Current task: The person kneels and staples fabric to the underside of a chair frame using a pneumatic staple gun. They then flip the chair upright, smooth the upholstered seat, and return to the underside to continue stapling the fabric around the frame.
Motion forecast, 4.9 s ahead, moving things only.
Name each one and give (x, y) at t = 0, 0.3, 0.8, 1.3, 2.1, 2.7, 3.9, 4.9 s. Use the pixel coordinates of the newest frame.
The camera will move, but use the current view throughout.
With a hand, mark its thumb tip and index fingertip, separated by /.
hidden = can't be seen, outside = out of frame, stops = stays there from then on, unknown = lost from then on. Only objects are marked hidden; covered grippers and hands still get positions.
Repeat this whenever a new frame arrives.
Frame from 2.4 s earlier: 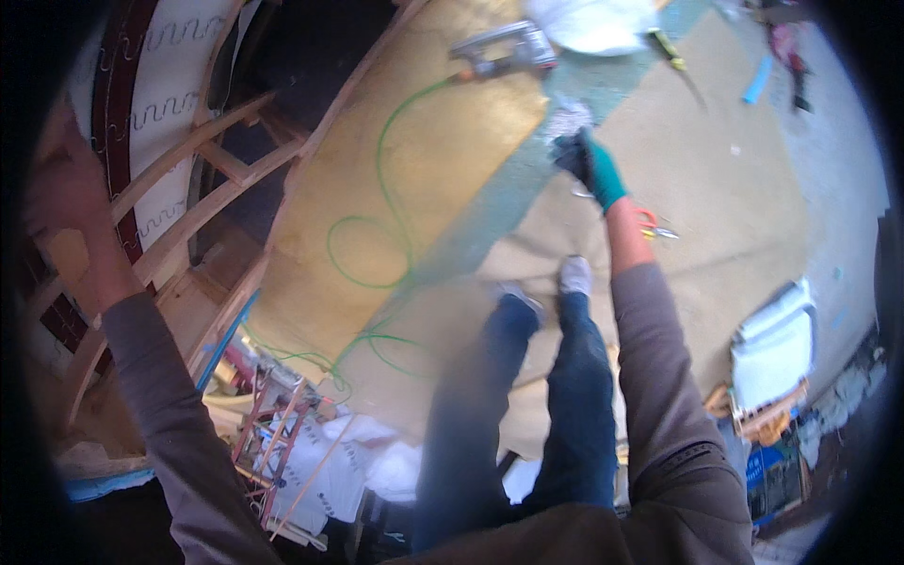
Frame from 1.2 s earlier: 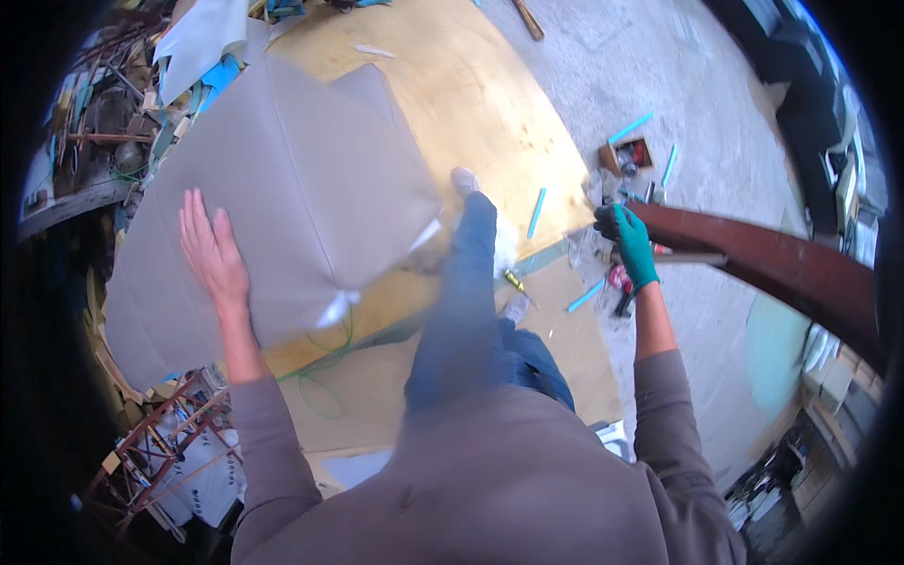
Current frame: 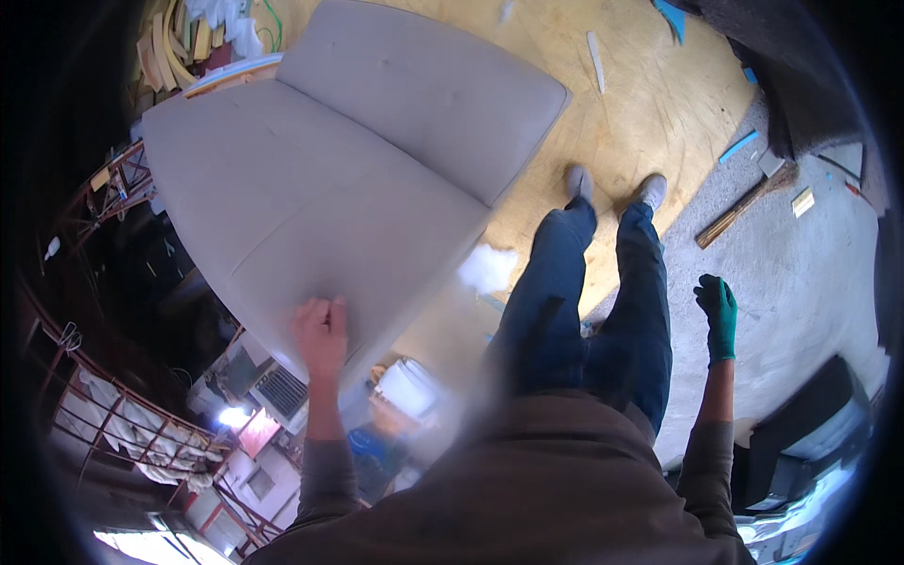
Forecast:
grey sofa upholstery cover: (360, 155) (360, 155) (360, 155) (360, 155) (388, 151) (367, 135) (399, 154) (421, 170)
left hand: (337, 307)/(333, 317) (442, 260)/(439, 253) (470, 190)/(466, 198) (468, 182)/(478, 190) (444, 170)/(450, 180) (434, 165)/(443, 176) (436, 180)/(435, 178) (494, 214)/(506, 226)
right hand: (718, 283)/(706, 278) (719, 269)/(709, 267) (683, 95)/(678, 94) outside outside/(425, 9) (371, 99)/(356, 107) (393, 152)/(405, 158) (400, 167)/(408, 178)

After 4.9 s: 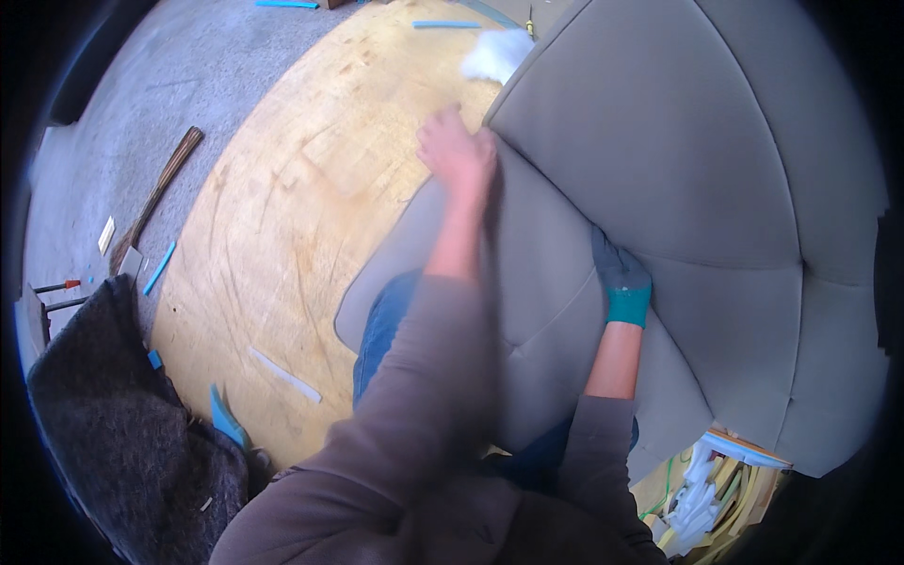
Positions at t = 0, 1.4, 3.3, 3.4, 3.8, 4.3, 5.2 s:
grey sofa upholstery cover: (600, 233) (611, 237) (631, 282) (629, 286) (605, 285) (594, 275) (629, 314)
left hand: (479, 129)/(458, 107) (527, 150)/(496, 110) (612, 274)/(608, 250) (609, 270)/(604, 247) (583, 233)/(576, 215) (579, 231)/(576, 209) (587, 230)/(573, 201)
right hand: (624, 241)/(615, 220) (636, 246)/(625, 224) (651, 288)/(641, 271) (650, 290)/(641, 273) (619, 290)/(633, 280) (605, 276)/(625, 266) (658, 346)/(673, 342)

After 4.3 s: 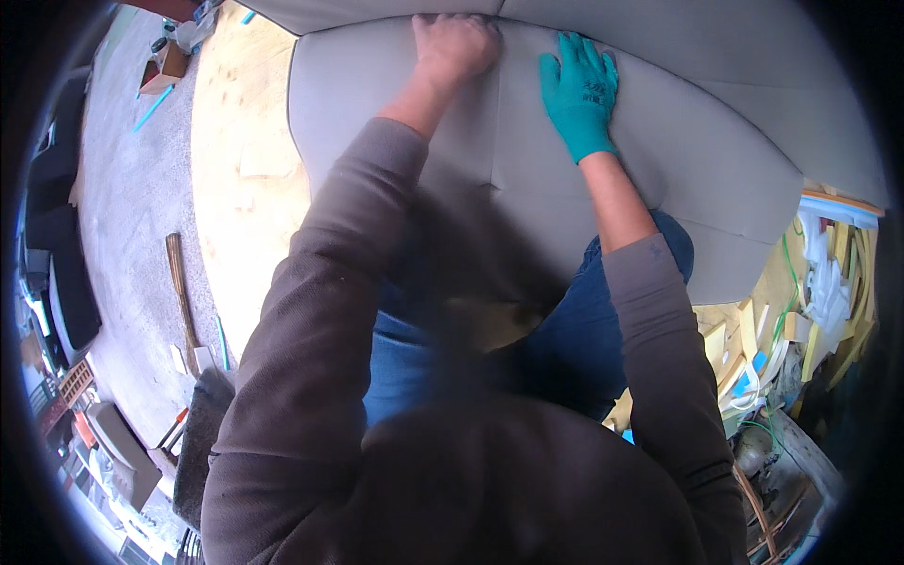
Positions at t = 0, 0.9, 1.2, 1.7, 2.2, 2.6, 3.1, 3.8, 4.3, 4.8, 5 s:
grey sofa upholstery cover: (537, 64) (608, 79) (629, 77) (621, 74) (646, 73) (660, 66) (648, 77) (644, 79) (627, 67) (616, 70) (619, 71)
left hand: (488, 36)/(474, 21) (489, 28)/(457, 17) (627, 90)/(634, 64) (652, 101)/(646, 91) (604, 67)/(598, 60) (646, 71)/(637, 60) (638, 74)/(621, 62) (627, 67)/(614, 58) (588, 35)/(565, 35) (505, 13)/(501, 7) (583, 25)/(574, 19)
right hand: (547, 56)/(561, 32) (682, 103)/(697, 90) (688, 96)/(697, 87) (680, 90)/(680, 86) (663, 70)/(663, 71) (689, 75)/(687, 72) (708, 93)/(699, 94) (667, 77)/(675, 82) (674, 70)/(673, 78) (698, 83)/(688, 83) (696, 84)/(686, 83)

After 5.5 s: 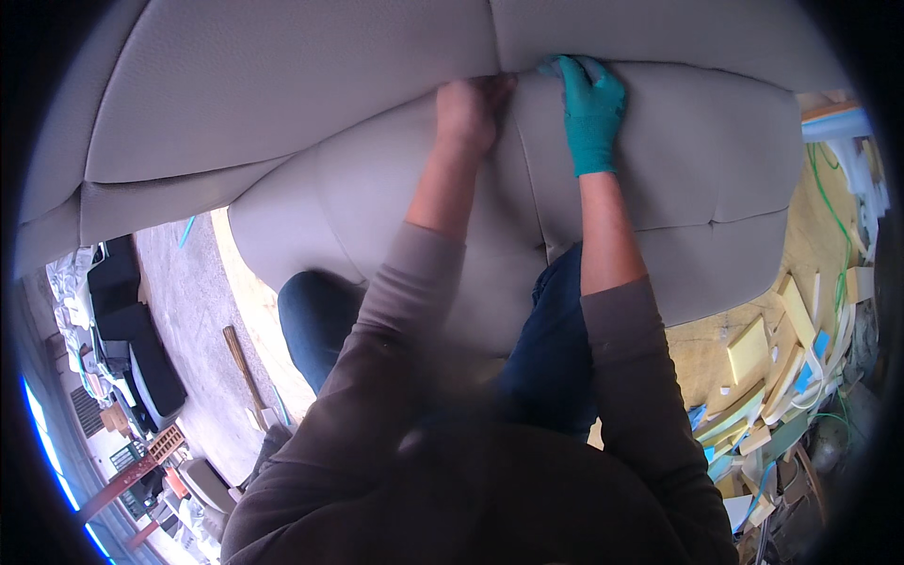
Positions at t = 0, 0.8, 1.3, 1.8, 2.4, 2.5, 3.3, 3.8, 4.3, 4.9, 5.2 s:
grey sofa upholstery cover: (473, 106) (463, 110) (459, 116) (455, 118) (457, 108) (460, 104) (448, 116) (449, 118) (394, 139) (379, 142) (382, 141)
left hand: (485, 67)/(501, 64) (579, 104)/(570, 77) (503, 129)/(497, 98) (421, 113)/(410, 111) (589, 109)/(589, 75) (591, 108)/(585, 76) (468, 129)/(458, 93) (377, 124)/(370, 118) (382, 165)/(365, 132) (343, 153)/(339, 140) (327, 156)/(327, 147)
right hand: (564, 61)/(554, 61) (583, 77)/(586, 68) (503, 106)/(504, 90) (515, 117)/(525, 103) (614, 99)/(620, 92) (603, 87)/(604, 77) (447, 103)/(457, 100) (402, 157)/(407, 142) (407, 148)/(416, 122) (360, 147)/(376, 130) (340, 153)/(354, 144)

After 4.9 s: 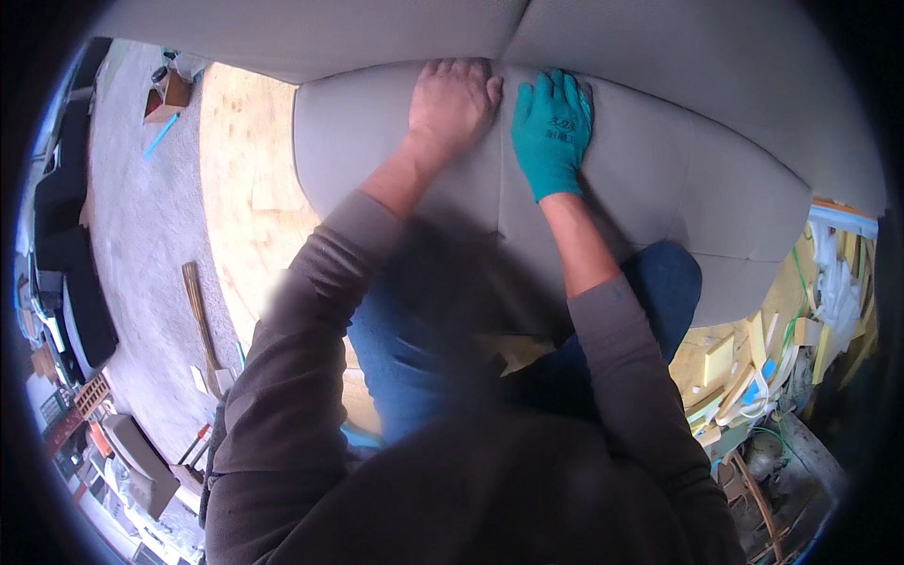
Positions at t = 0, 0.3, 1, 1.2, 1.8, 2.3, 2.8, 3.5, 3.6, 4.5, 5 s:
grey sofa upholstery cover: (544, 92) (550, 92) (553, 92) (554, 87) (538, 84) (540, 87) (531, 81) (534, 75) (542, 69) (562, 80) (567, 75)
left hand: (499, 82)/(481, 67) (475, 76)/(462, 67) (392, 72)/(385, 63) (386, 71)/(380, 64) (480, 75)/(467, 63) (355, 81)/(354, 74) (285, 131)/(287, 138) (309, 85)/(313, 92) (303, 92)/(307, 94) (445, 54)/(442, 61) (479, 67)/(475, 67)
right hand: (524, 87)/(541, 78) (495, 81)/(509, 79) (405, 92)/(406, 82) (415, 100)/(415, 81) (542, 85)/(569, 68) (432, 87)/(452, 70) (437, 118)/(442, 79) (436, 117)/(443, 77) (457, 108)/(460, 79) (523, 36)/(494, 25) (556, 48)/(526, 33)

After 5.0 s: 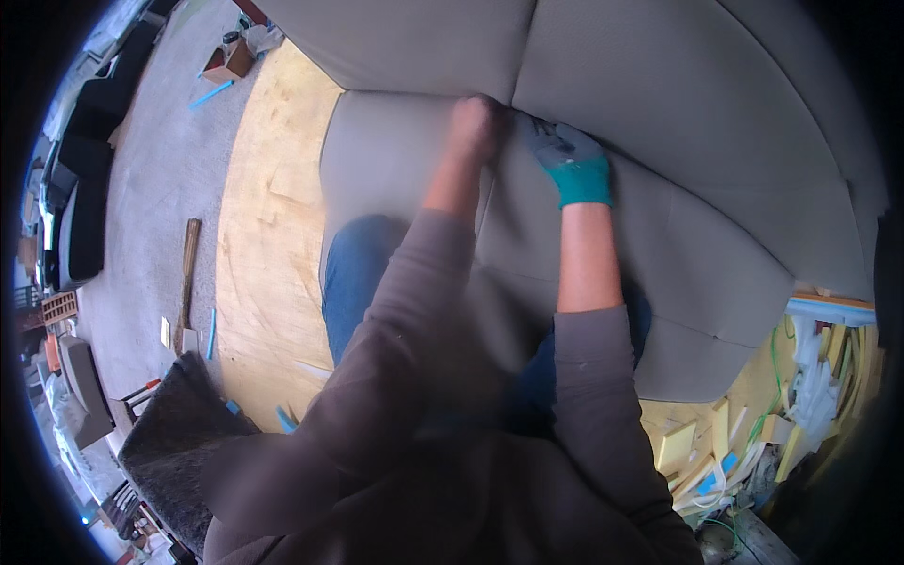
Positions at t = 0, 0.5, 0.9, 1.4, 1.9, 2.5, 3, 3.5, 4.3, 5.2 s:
left hand: (498, 119)/(495, 118) (583, 152)/(585, 145) (523, 125)/(528, 132) (523, 106)/(526, 108) (459, 87)/(491, 76) (452, 86)/(491, 71) (453, 86)/(496, 80) (469, 103)/(484, 101) (536, 122)/(528, 117) (521, 128)/(511, 116)
right hand: (567, 115)/(545, 97) (671, 206)/(655, 188) (626, 194)/(646, 179) (598, 190)/(630, 177) (595, 197)/(624, 179) (588, 203)/(621, 182) (586, 202)/(620, 183) (586, 200)/(620, 181) (588, 199)/(621, 182) (580, 200)/(614, 182)

